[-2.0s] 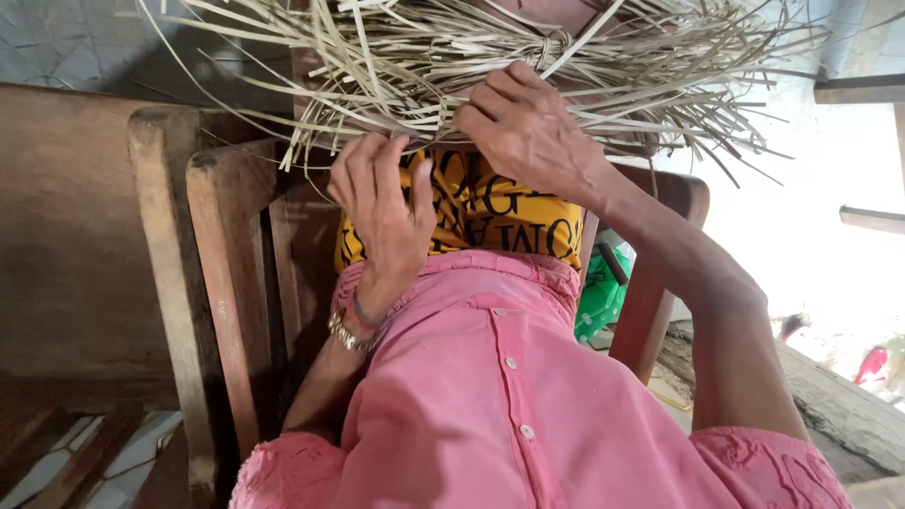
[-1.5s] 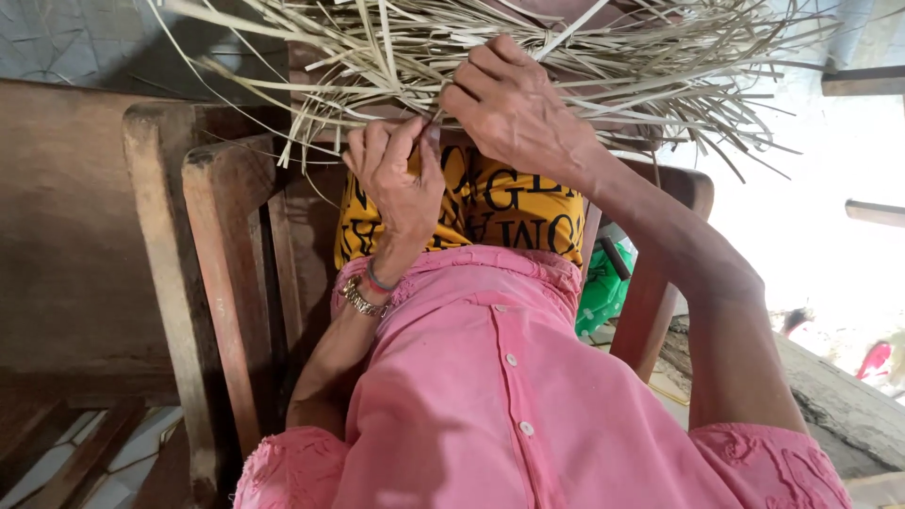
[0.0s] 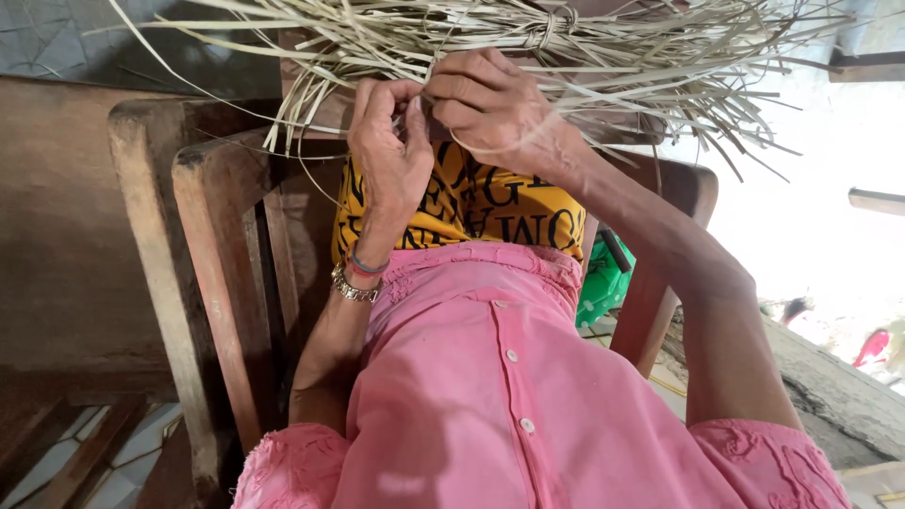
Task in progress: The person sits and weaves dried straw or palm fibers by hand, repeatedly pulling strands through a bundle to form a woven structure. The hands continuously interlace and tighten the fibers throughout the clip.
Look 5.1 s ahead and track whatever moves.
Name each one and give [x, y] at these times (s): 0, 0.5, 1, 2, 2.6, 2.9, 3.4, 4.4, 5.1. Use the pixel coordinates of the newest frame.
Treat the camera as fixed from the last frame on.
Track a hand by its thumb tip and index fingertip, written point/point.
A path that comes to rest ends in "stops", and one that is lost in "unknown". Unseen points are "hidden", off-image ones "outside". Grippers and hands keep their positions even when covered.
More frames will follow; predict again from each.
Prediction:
partly woven piece of palm strips: [427, 85] [436, 83] [441, 85] [429, 77] [436, 71] [444, 69] [433, 68] [437, 59] [445, 60]
left hand: [412, 105]/[415, 91] [421, 90]/[421, 93] [427, 91]/[427, 94] [427, 126]/[420, 108] [431, 86]/[431, 73] [438, 78]/[440, 73] [450, 92]/[432, 84] [431, 68]/[435, 69] [437, 89]/[439, 63]
right hand: [434, 102]/[438, 109] [437, 118]/[450, 116] [449, 84]/[455, 86] [439, 79]/[423, 65] [459, 101]/[461, 96] [462, 77]/[472, 76] [447, 61]/[458, 79] [464, 74]/[467, 67] [482, 72]/[479, 56]

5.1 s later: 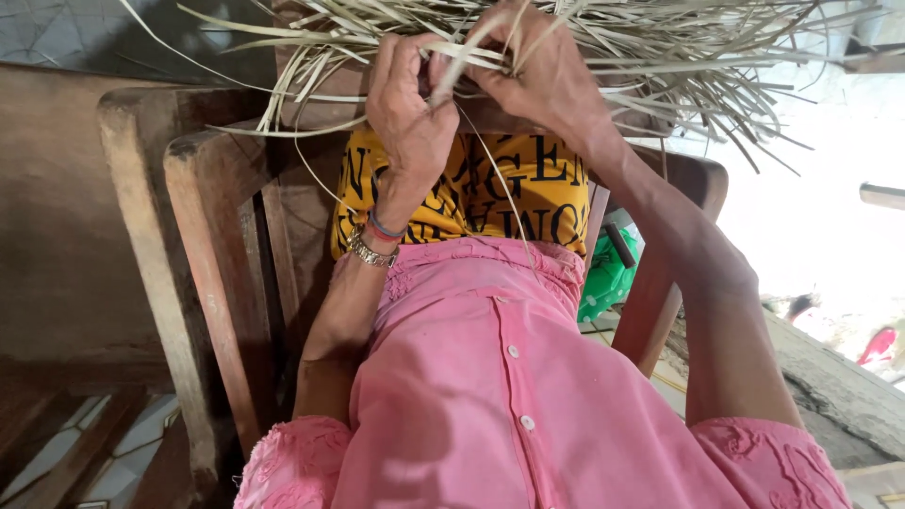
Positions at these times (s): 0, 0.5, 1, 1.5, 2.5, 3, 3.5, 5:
left hand: [435, 78]/[437, 51] [467, 58]/[442, 49] [451, 65]/[443, 43] [433, 72]/[442, 44] [441, 43]/[436, 37] [454, 49]/[432, 38] [455, 61]/[444, 57] outside/[317, 29]
right hand: [482, 61]/[479, 44] [456, 60]/[456, 52] [456, 41]/[461, 26] [462, 59]/[467, 24] [503, 54]/[527, 57] [473, 46]/[495, 36] [512, 34]/outside [509, 81]/[488, 34]

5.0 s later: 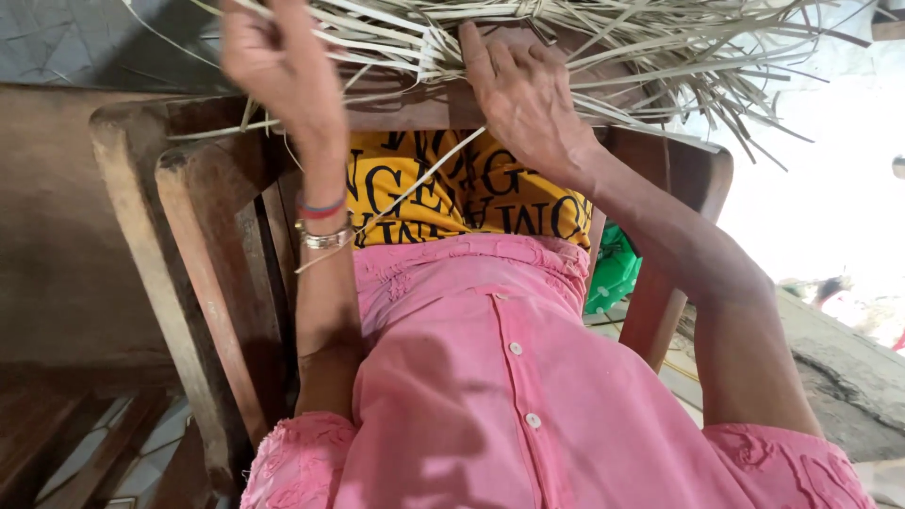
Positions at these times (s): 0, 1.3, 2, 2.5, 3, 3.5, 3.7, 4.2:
partly woven piece of palm strips: [430, 54] [433, 58] [422, 72] [429, 73] [429, 78] [445, 81] [437, 93] [428, 106]
left hand: outside/[293, 31] [401, 10]/outside [394, 29]/[390, 15] [400, 33]/[393, 13] [401, 39]/[396, 25] [435, 74]/[413, 66] [424, 93]/[413, 93] [415, 116]/[410, 115]
right hand: [497, 72]/[471, 24] [476, 66]/[470, 27] [498, 66]/[504, 28] unknown

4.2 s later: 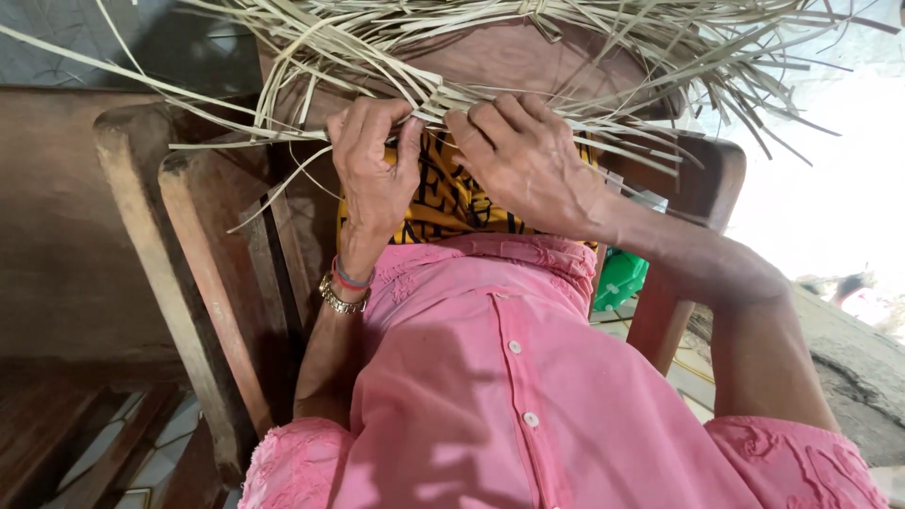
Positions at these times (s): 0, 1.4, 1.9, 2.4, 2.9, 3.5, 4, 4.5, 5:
partly woven piece of palm strips: [431, 107] [439, 108] [444, 109] [448, 105] [449, 101] [444, 100] [447, 101] [446, 99] [442, 95]
left hand: [418, 118]/[413, 117] [433, 123]/[409, 129] [437, 104]/[400, 143] [440, 103]/[399, 142] [442, 97]/[407, 135] [434, 98]/[404, 134] [438, 96]/[409, 136] [439, 94]/[411, 122] [432, 94]/[413, 114]
right hand: [452, 141]/[454, 114] [461, 144]/[455, 129] [480, 114]/[466, 113] [466, 84]/[474, 91] [471, 94]/[463, 89] [467, 86]/[475, 89] [476, 75]/[474, 78] [464, 64]/[465, 62] [461, 88]/[438, 65]

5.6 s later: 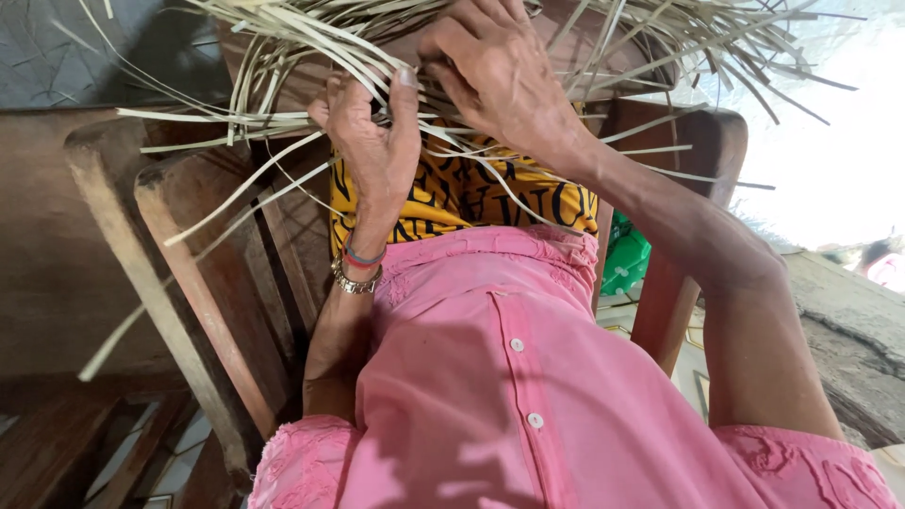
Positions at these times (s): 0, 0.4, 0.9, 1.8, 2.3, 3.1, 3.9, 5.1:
partly woven piece of palm strips: [413, 91] [410, 97] [397, 98] [378, 120] [378, 122] [400, 66] [397, 68] [400, 56]
left hand: [405, 76]/[385, 116] [397, 75]/[386, 113] [368, 83]/[374, 78] [301, 151]/[310, 140] [317, 131]/[322, 127] [391, 145]/[392, 130] [377, 109]/[373, 100] [359, 103]/[399, 103]
right hand: [433, 59]/[430, 54] [434, 121]/[426, 120] [402, 164]/[419, 78] [439, 154]/[447, 151] [424, 165]/[428, 131] [468, 106]/[423, 44] [452, 91]/[438, 73] unknown

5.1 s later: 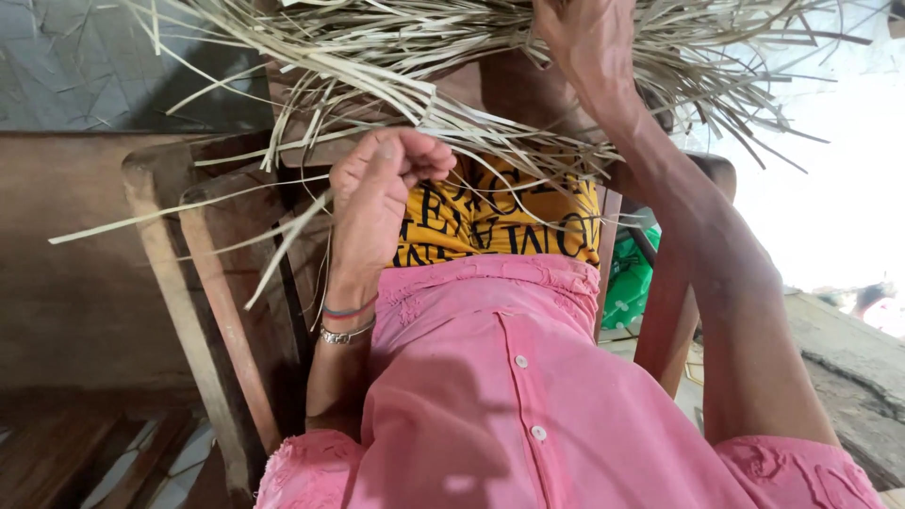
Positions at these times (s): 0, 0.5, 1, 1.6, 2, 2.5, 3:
left hand: [397, 144]/[430, 145] outside outside outside outside outside outside

